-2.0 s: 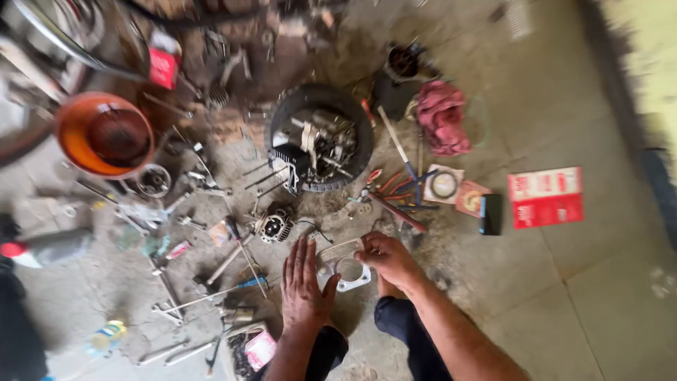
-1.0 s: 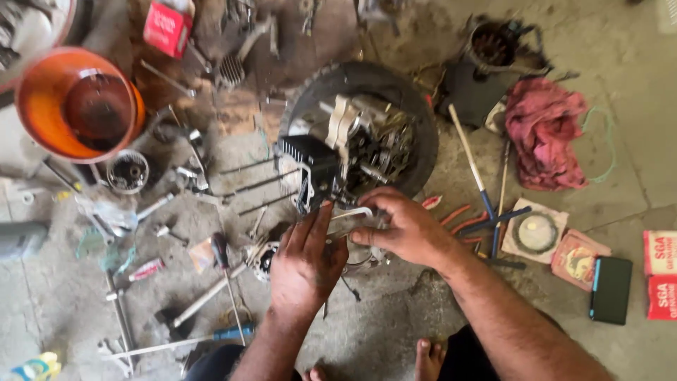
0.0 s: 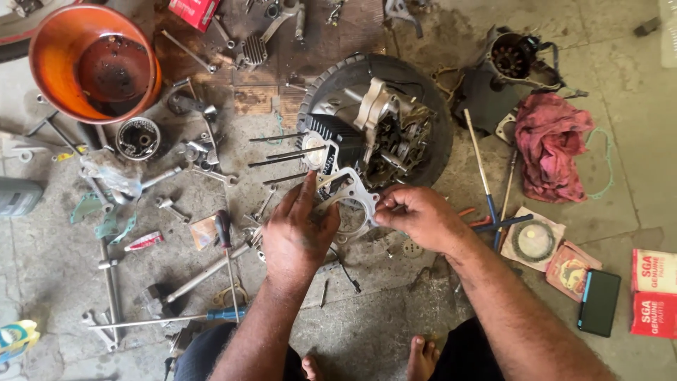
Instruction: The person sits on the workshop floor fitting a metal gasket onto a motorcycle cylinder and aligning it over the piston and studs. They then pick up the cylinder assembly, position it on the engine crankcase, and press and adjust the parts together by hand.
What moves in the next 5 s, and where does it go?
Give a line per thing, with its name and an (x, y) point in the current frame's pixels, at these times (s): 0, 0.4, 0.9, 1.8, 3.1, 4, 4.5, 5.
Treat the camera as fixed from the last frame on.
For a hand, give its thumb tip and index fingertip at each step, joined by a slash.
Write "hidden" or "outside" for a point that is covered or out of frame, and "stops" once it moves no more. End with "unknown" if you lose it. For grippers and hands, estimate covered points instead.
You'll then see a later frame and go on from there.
silver metal head gasket: (344, 204) (362, 212) (363, 203) (374, 224) (374, 202) (386, 222) (376, 218) (365, 197)
left hand: (332, 206)/(311, 171) (347, 209)/(340, 178) (345, 199)/(332, 172) (370, 206)/(368, 178) (359, 191)/(346, 155) (371, 206)/(375, 176) (363, 203)/(359, 169) (355, 189)/(336, 160)
right hand: (377, 217)/(375, 214) (380, 208)/(380, 204) (379, 215)/(379, 206) (383, 214)/(393, 213) (386, 217)/(386, 204) (407, 178)/(403, 187) (388, 209)/(388, 205) (386, 210)/(391, 209)

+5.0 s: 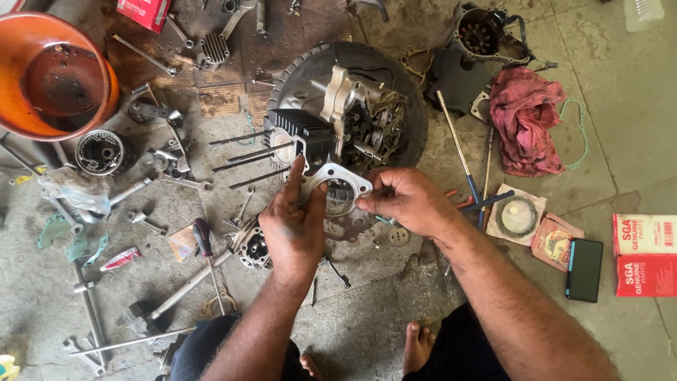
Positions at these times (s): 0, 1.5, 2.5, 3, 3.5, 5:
silver metal head gasket: (336, 193) (358, 200) (359, 199) (364, 200) (361, 209) (369, 221)
left hand: (324, 186)/(301, 158) (334, 189)/(336, 166) (334, 185)/(335, 167) (340, 191)/(339, 171) (340, 195)/(336, 179) (358, 202)/(353, 189)
right hand: (361, 204)/(366, 201) (371, 180)/(371, 180) (395, 171)/(392, 173) (376, 182)/(375, 179) (381, 178)/(382, 181) (369, 192)/(370, 188)

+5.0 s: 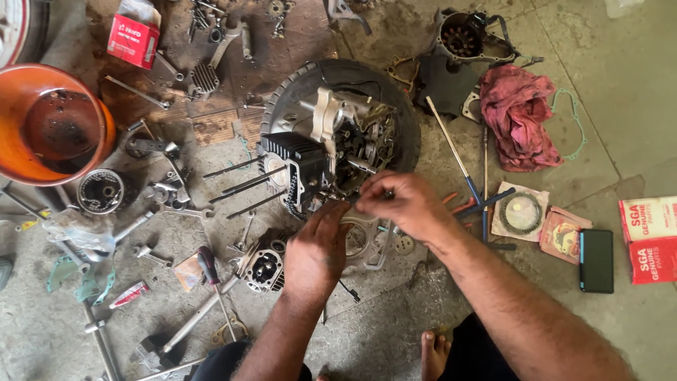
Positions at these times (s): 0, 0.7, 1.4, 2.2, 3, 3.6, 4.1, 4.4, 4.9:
silver metal head gasket: (363, 237) (355, 210) (331, 208) (327, 204) (337, 211) (348, 217) (362, 236) (361, 233) (332, 210)
left hand: (350, 219)/(343, 208) (337, 209)/(318, 194) (318, 210)/(295, 172) (313, 206)/(286, 165) (323, 209)/(312, 172) (334, 211)/(329, 178) (342, 226)/(349, 195) (350, 225)/(344, 192) (311, 204)/(302, 174)
right hand: (360, 208)/(361, 204) (358, 213)/(358, 211) (347, 231)/(344, 217) (357, 210)/(361, 208) (364, 217)/(365, 210) (363, 213)/(364, 206) (355, 209)/(358, 206) (351, 221)/(351, 210) (352, 230)/(355, 223)

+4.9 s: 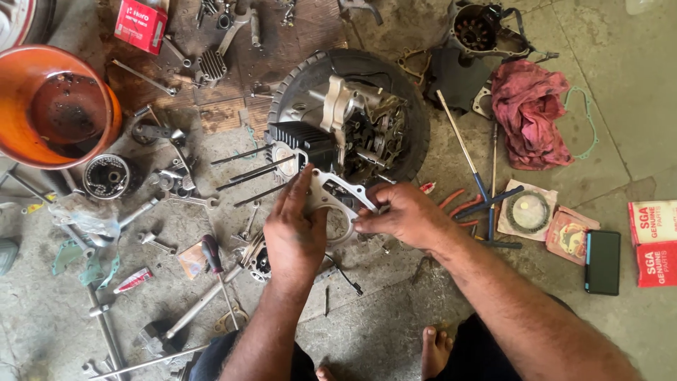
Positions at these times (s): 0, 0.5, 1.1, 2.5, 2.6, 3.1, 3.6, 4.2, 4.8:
silver metal head gasket: (338, 205) (347, 212) (360, 227) (335, 204) (331, 204) (321, 204) (331, 196) (351, 220) (340, 213)
left hand: (317, 198)/(309, 168) (333, 203)/(325, 175) (344, 214)/(345, 185) (327, 196)/(312, 177) (328, 201)/(303, 176) (316, 199)/(306, 202) (325, 202)/(320, 210) (326, 208)/(329, 179) (317, 197)/(311, 172)
right hand: (358, 226)/(361, 220) (368, 212)/(369, 206) (353, 212)/(355, 207) (354, 224)/(360, 220) (354, 224)/(361, 219) (346, 230)/(356, 227) (353, 216)/(357, 210) (354, 218)/(364, 210) (360, 207)/(364, 207)

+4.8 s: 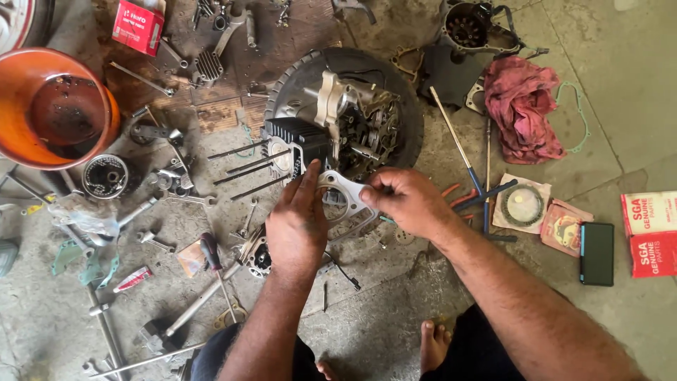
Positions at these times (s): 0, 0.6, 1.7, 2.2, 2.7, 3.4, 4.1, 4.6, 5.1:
silver metal head gasket: (343, 203) (340, 200) (360, 208) (357, 205) (350, 200) (355, 205) (347, 196) (375, 218) (343, 194)
left hand: (320, 187)/(313, 162) (320, 185)/(310, 167) (348, 197)/(340, 179) (343, 198)/(332, 174) (334, 200)/(320, 174) (348, 208)/(329, 159) (334, 191)/(317, 166) (368, 207)/(364, 177) (333, 195)/(307, 166)
right hand: (363, 198)/(366, 198) (359, 196)/(359, 195) (383, 170)/(386, 176) (367, 189)/(374, 188) (362, 198)/(365, 197) (367, 199)/(369, 197) (368, 212)/(375, 210) (364, 202)/(371, 201) (368, 207)/(366, 201)

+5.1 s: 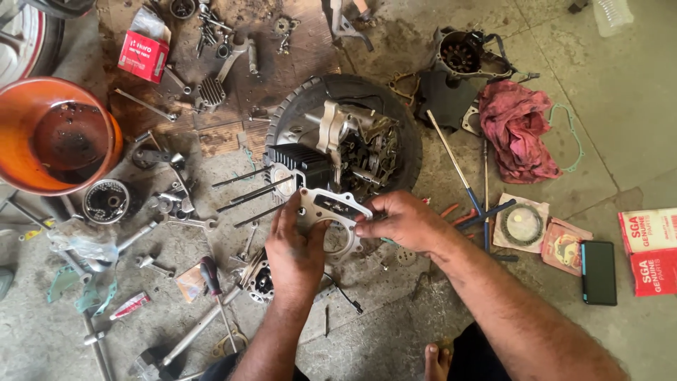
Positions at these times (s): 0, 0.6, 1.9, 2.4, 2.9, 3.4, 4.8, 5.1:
silver metal head gasket: (333, 220) (327, 215) hidden hidden outside outside (313, 303) (307, 296)
left hand: (323, 221)/(297, 193) (323, 213)/(289, 193) (24, 319)/outside unknown
right hand: (358, 232)/(356, 226) (376, 194)/(374, 212) unknown

